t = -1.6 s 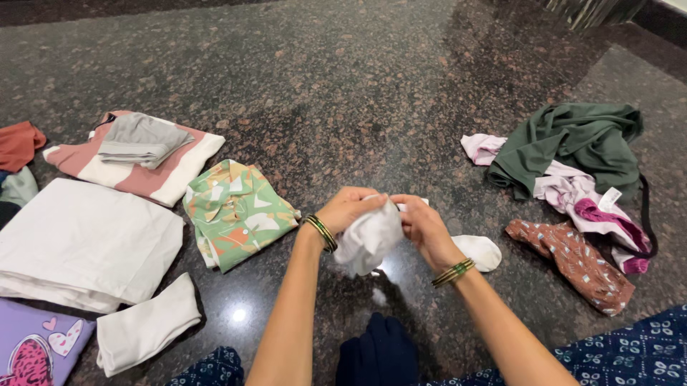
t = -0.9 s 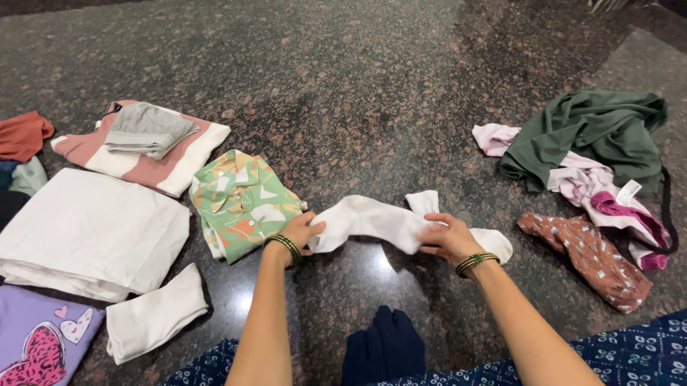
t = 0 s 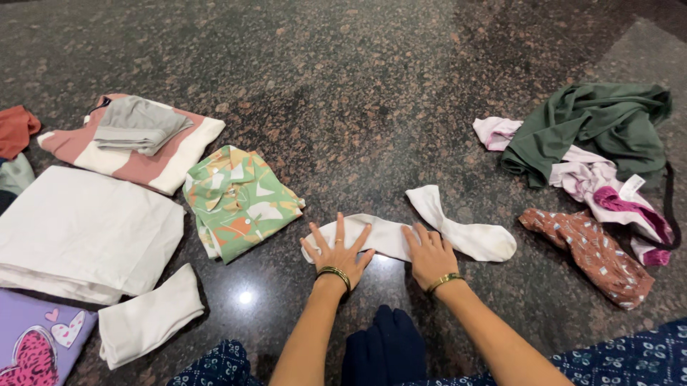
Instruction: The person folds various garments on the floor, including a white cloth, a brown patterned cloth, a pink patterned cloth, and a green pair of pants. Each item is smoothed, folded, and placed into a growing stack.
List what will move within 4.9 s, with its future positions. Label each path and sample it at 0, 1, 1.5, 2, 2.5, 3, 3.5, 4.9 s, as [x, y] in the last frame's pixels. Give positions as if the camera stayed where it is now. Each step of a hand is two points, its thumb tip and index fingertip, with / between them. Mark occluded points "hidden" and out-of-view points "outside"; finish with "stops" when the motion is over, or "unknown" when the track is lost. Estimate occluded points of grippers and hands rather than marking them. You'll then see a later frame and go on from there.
white sock: [459, 231] [402, 191] [425, 201] [396, 198] [370, 234] [363, 228] [368, 238] [364, 236]
left hand: [372, 253]/[367, 228] [392, 180]/[382, 162] [421, 227]/[424, 194] [329, 225]/[323, 215] [322, 249]/[328, 241] [309, 234]/[301, 222] [326, 258]/[313, 244] [407, 272]/[391, 246]
right hand: [410, 253]/[404, 227] [419, 218]/[413, 198] [439, 162]/[439, 158] [458, 183]/[458, 164] [436, 235]/[429, 225] [414, 232]/[433, 212] [410, 235]/[419, 228] [385, 240]/[379, 224]

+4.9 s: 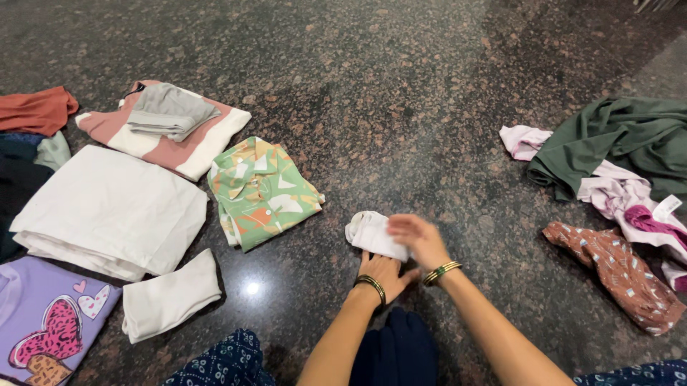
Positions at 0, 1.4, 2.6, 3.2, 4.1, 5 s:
white sock: [376, 239] [381, 237] [134, 327] [132, 341] hidden hidden
white sock: [377, 233] [384, 225] outside outside [211, 318] [211, 318]
brown patterned cloth: [616, 273] [616, 273] [616, 273] [616, 273] [616, 273] [492, 236]
left hand: [417, 272]/[404, 246] [384, 212]/[376, 203] [185, 286]/[148, 278] [177, 316]/[113, 317] [404, 191]/[396, 169] [484, 238]/[479, 224]
right hand: [398, 239]/[393, 222] [411, 188]/[419, 180] [222, 278]/[237, 255] [197, 377]/[179, 319] [493, 245]/[485, 222] [486, 249]/[500, 247]

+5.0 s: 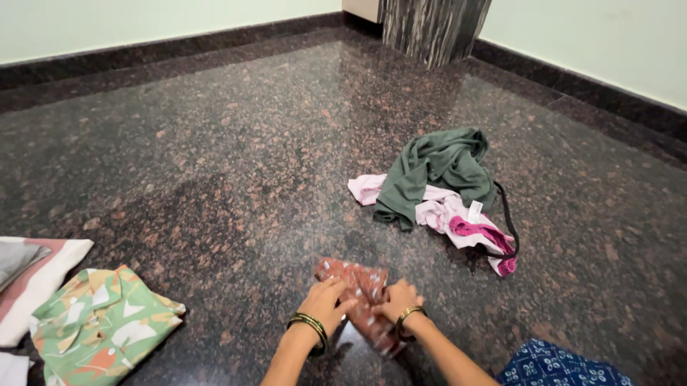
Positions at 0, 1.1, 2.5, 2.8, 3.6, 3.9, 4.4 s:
brown patterned cloth: [361, 298] [316, 278] [286, 294] [305, 323] [305, 292] [276, 269] [311, 327]
left hand: [354, 303]/[349, 288] [325, 325]/[304, 249] [245, 250]/[253, 266] [270, 294]/[262, 283] [267, 311]/[275, 305] [249, 281]/[256, 249] [245, 302]/[248, 303]
right hand: [374, 304]/[387, 296] [321, 251]/[324, 218] [347, 249]/[355, 247] [355, 303]/[354, 279] [343, 306]/[341, 296] [340, 267]/[331, 264] [343, 280]/[348, 273]

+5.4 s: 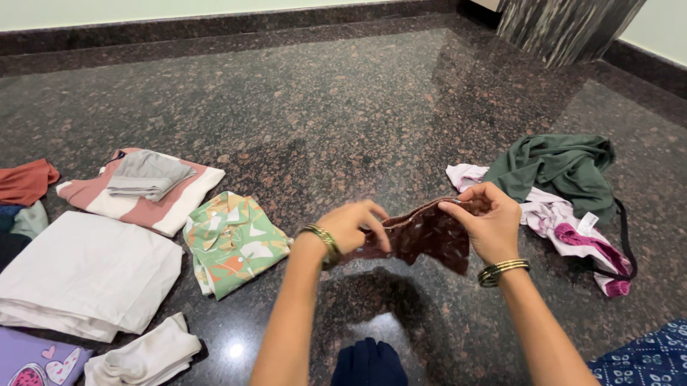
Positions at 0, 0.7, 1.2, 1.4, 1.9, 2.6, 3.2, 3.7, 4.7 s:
brown patterned cloth: [421, 236] [377, 218] [391, 232] [389, 224] [361, 246] [57, 317] outside [30, 358] [30, 358]
pink patterned pants: [558, 223] [558, 223] [558, 223] [558, 223] [558, 223] [558, 223] [558, 223] [558, 223] [478, 215]
left hand: [360, 237]/[397, 242] [372, 216]/[378, 193] [354, 207]/[374, 184] [340, 214]/[358, 186] [321, 232]/[327, 210] [29, 306]/outside [73, 382]/[34, 385] [301, 217]/[286, 192] [440, 228]/[435, 223]
right hand: [445, 204]/[461, 201] [377, 247]/[373, 226] [420, 271]/[418, 257] [434, 240]/[424, 209] [401, 245]/[399, 238] [147, 326]/[147, 300] outside [344, 243]/[332, 235] [441, 268]/[433, 254]

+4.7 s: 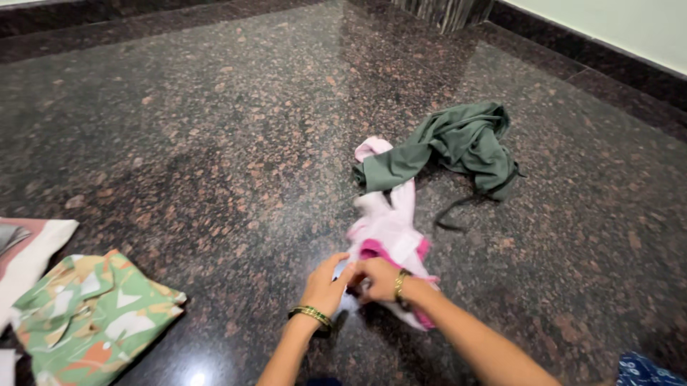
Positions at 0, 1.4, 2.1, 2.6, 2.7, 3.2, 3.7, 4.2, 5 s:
pink patterned pants: [389, 238] [257, 375] [370, 351] [355, 341] [349, 328] [308, 325] [322, 320] [332, 368] [302, 328]
left hand: [351, 265]/[346, 256] [182, 301]/[167, 262] [316, 373]/[394, 308] [318, 349]/[334, 320] [317, 354]/[347, 324] [290, 324]/[290, 299] [303, 333]/[320, 300] [304, 365]/[304, 294] [338, 355]/[327, 330]
right hand: [365, 299]/[354, 283] [320, 240]/[328, 229] [321, 258]/[309, 244] [334, 257]/[320, 244] [337, 249]/[325, 234] [304, 268]/[291, 259] [315, 255]/[303, 240] [321, 277]/[309, 262] [322, 278]/[319, 276]

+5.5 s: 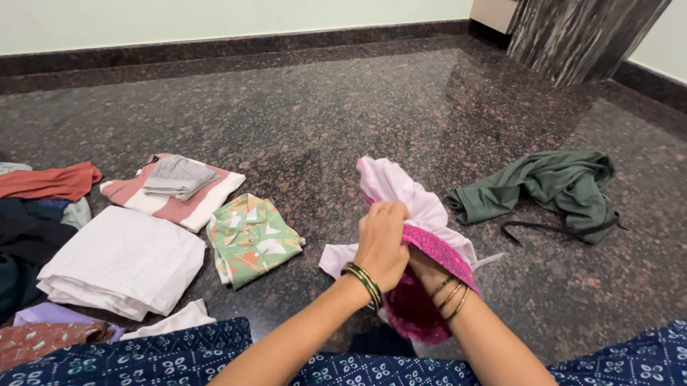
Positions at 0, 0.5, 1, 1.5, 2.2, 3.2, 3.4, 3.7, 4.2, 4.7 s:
pink patterned pants: [416, 241] [431, 248] [425, 242] [390, 239] [288, 213] [375, 198] [386, 194] [374, 182] [369, 238] [379, 236]
left hand: [400, 238]/[407, 217] [448, 273]/[443, 252] [410, 248]/[413, 233] [347, 198]/[346, 192] [233, 187]/[241, 191] [309, 176]/[288, 174] [350, 199]/[349, 211] [287, 142]/[297, 136] [360, 198]/[339, 191] [371, 184]/[374, 181]
right hand: [395, 237]/[392, 227] [415, 234]/[408, 231] [403, 230]/[396, 226] [374, 224]/[366, 222] [561, 172]/[559, 157] [417, 159]/[398, 153] [416, 157]/[393, 147] [441, 159]/[438, 153] [405, 190]/[395, 175] [401, 194]/[394, 187]

